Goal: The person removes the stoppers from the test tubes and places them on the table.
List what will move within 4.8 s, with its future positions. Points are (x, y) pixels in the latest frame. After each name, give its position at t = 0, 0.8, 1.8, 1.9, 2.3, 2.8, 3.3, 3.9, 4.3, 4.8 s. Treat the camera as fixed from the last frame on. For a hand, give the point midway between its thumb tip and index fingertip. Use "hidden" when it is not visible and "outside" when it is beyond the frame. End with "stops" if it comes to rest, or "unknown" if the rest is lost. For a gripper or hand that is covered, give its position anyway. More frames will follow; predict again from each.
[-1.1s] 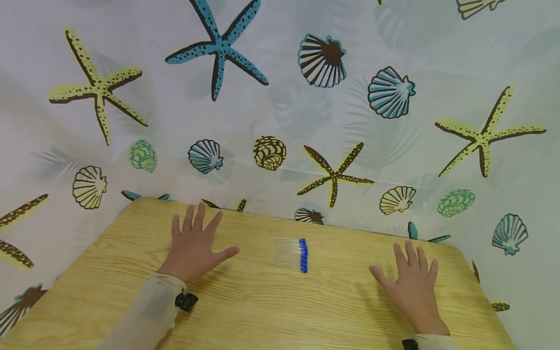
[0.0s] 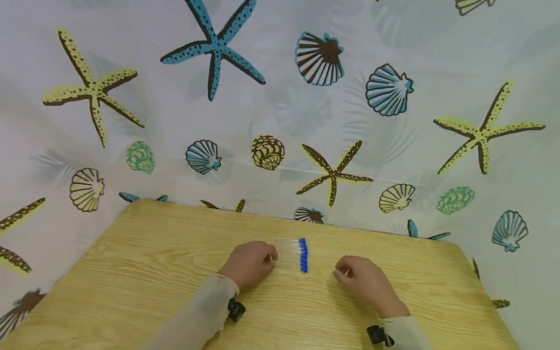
clear test tube: (289, 268) (289, 268) (289, 268) (289, 268) (290, 268) (295, 257) (305, 256) (311, 259) (315, 258) (314, 254)
blue stopper: (304, 270) (304, 270) (305, 269) (305, 269) (306, 270) (313, 256) (326, 258) (333, 260) stops
left hand: (263, 253) (262, 253) (264, 256) (264, 256) (262, 259) (267, 250) (274, 249) (279, 250) (284, 247) (284, 246)
right hand: (314, 264) (311, 268) (311, 268) (311, 268) (310, 267) (312, 262) (311, 247) (312, 253) (315, 251) (315, 249)

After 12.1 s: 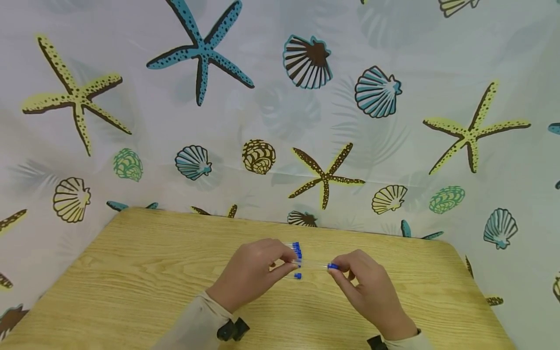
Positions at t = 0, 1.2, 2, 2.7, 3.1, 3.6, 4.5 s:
clear test tube: (312, 264) (312, 264) (313, 263) (312, 265) (313, 265) (311, 265) (297, 253)
blue stopper: (333, 266) (333, 267) (335, 266) (333, 268) (334, 267) (331, 269) (342, 258)
left hand: (280, 256) (280, 257) (283, 254) (282, 258) (283, 258) (281, 255) (271, 246)

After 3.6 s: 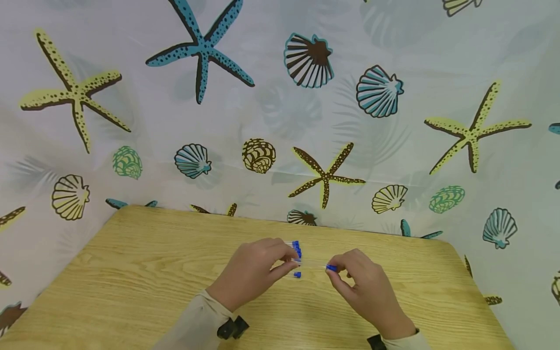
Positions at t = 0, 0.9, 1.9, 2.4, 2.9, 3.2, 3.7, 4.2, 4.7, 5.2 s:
clear test tube: (311, 264) (296, 253) (286, 284) (286, 287) (285, 287) (285, 289) (284, 290) (285, 291) (285, 291) (285, 284)
blue stopper: (331, 268) (341, 257) (348, 266) (349, 268) (350, 277) (352, 285) (352, 291) stops
left hand: (281, 254) (271, 245) (261, 270) (260, 273) (259, 276) (259, 277) (257, 278) (257, 279) (255, 277) (256, 271)
right hand: (309, 260) (317, 250) (323, 258) (323, 260) (327, 270) (329, 277) (329, 282) (331, 278) stops

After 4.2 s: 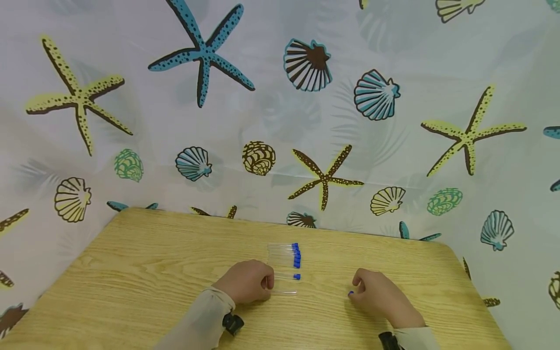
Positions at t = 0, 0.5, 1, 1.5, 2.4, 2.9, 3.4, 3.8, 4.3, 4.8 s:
clear test tube: (283, 276) (283, 276) (283, 276) (283, 276) (283, 276) (282, 274) (279, 264) (291, 256) (305, 260) (309, 265)
blue stopper: (297, 277) (297, 277) (297, 277) (297, 277) (297, 277) (297, 275) (295, 264) (310, 256) (326, 260) (330, 268)
left hand: (257, 281) (255, 279) (256, 272) (255, 274) (255, 261) (255, 265) (254, 255) (261, 248) (273, 251) (277, 255)
right hand: (330, 280) (336, 280) (334, 280) (337, 280) (331, 268) (331, 271) (331, 271) (323, 257) (312, 257) (311, 262)

